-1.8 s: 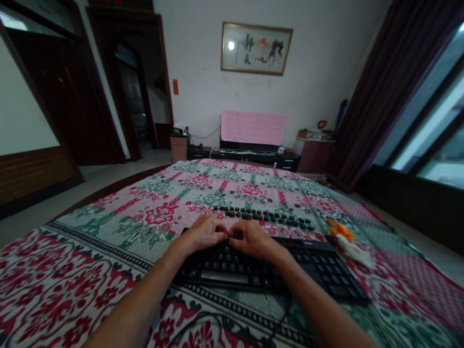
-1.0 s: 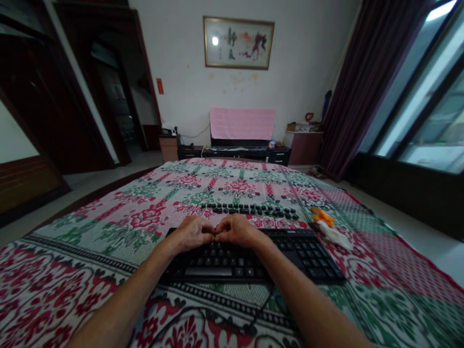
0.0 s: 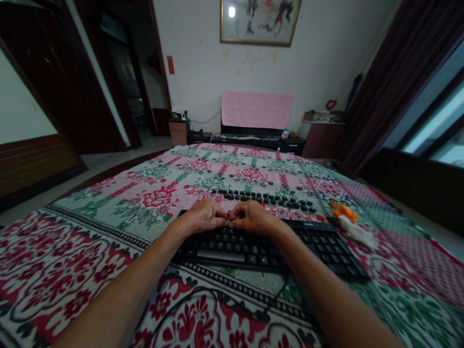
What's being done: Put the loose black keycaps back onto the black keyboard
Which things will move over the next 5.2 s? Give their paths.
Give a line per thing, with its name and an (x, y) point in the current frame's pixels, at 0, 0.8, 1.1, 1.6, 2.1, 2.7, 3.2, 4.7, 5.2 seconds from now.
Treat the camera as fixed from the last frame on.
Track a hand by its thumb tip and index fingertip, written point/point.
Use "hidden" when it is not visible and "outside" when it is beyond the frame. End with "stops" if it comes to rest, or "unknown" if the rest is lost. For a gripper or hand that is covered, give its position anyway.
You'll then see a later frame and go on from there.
black keycap: hidden hidden hidden hidden (227, 195) (227, 196) (235, 217) (236, 224) (237, 224)
left hand: (224, 223)/(223, 227) (226, 219)/(226, 223) (224, 219)/(225, 223) (225, 218)/(224, 222) (213, 201)/(215, 204) (217, 203)/(219, 206) (229, 218)/(234, 219) (234, 222)/(234, 225) (233, 222)/(234, 223)
right hand: (234, 224)/(232, 223) (232, 219)/(236, 226) (231, 219)/(235, 225) (232, 217)/(234, 225) (229, 194)/(229, 193) (229, 197)/(230, 196) (241, 224)/(241, 226) (242, 223)/(240, 225) (244, 227)/(244, 231)

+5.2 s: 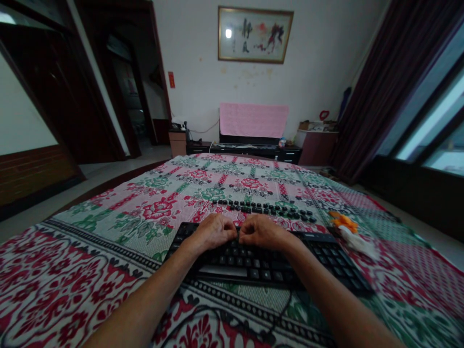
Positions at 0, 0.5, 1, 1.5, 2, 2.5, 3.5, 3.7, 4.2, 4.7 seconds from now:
black keycap: hidden hidden hidden (234, 206) (230, 205) (242, 225) (244, 236) stops
left hand: (234, 234)/(235, 235) (234, 234)/(234, 237) (233, 234)/(235, 236) (222, 215)/(223, 221) (222, 214)/(224, 219) (229, 222)/(232, 223) (240, 238)/(245, 238) (243, 239)/(245, 237) (241, 238)/(243, 237) (241, 236)/(241, 238)
right hand: (245, 240)/(245, 244) (245, 240)/(247, 246) (246, 243)/(245, 248) (238, 207)/(237, 206) (232, 208)/(234, 207) (245, 228)/(245, 226) (250, 237)/(249, 240) stops

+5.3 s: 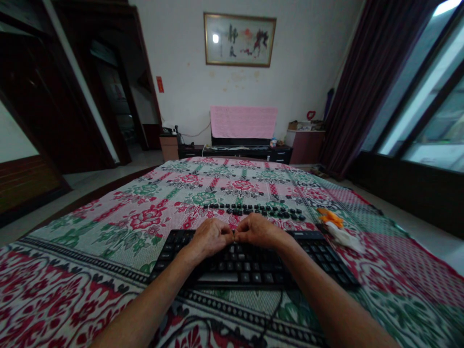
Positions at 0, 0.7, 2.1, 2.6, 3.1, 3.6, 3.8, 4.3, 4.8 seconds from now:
black keycap: (228, 211) (228, 210) (241, 236) (241, 240) (240, 239) hidden hidden hidden hidden
black keycap: hidden hidden (234, 212) (234, 212) (234, 212) (234, 211) (233, 211) (249, 232) (249, 237)
left hand: (233, 238)/(232, 241) (222, 223)/(225, 227) (227, 232)/(233, 233) (235, 243)/(243, 242) (234, 242)/(243, 241) (220, 224)/(227, 224) (220, 223)/(227, 224) (230, 232)/(238, 231) (241, 244)/(248, 238)
right hand: (240, 237)/(243, 243) (235, 215)/(235, 218) (249, 241)/(246, 245) (248, 240)/(246, 246) (248, 237)/(245, 244) (235, 212)/(236, 208) (235, 213)/(236, 209) (258, 237)/(253, 237) (259, 241)/(251, 243)

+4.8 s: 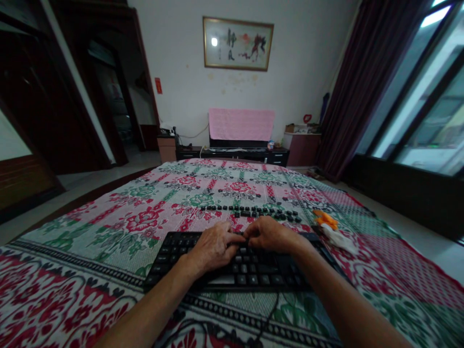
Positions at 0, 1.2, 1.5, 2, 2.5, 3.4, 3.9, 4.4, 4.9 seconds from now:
black keycap: (246, 239) (248, 240) (247, 240) (246, 239) (247, 240) (245, 239) (244, 232) (239, 225) (238, 230)
left hand: (238, 246)/(245, 240) (239, 247)/(248, 242) (239, 248)/(247, 244) (242, 246)/(245, 243) (244, 243)/(244, 240) (240, 241)/(243, 240) (241, 239)/(242, 236) (237, 225)/(240, 225) (235, 228)/(239, 218)
right hand: (256, 243)/(248, 246) (254, 244)/(250, 245) (254, 243)/(250, 246) (252, 243)/(250, 247) (252, 243)/(252, 246) (254, 240)/(253, 246) (250, 232)/(249, 236) (242, 231)/(242, 233) (245, 233)/(238, 231)

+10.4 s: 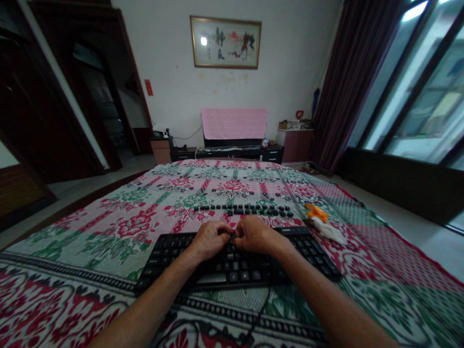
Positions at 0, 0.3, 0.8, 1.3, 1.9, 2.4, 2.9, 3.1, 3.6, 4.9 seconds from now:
black keycap: (233, 238) (234, 237) (234, 236) (237, 233) (236, 232) (236, 233) (240, 230) (236, 233) (239, 232) (233, 229)
right hand: (239, 241)/(241, 243) (240, 241)/(242, 244) (243, 242)/(241, 244) (245, 234)/(242, 238) (242, 233)/(236, 233) (243, 236)/(235, 232) (246, 232)/(237, 229) (244, 233)/(238, 232) (246, 238)/(238, 233) (241, 233)/(230, 225)

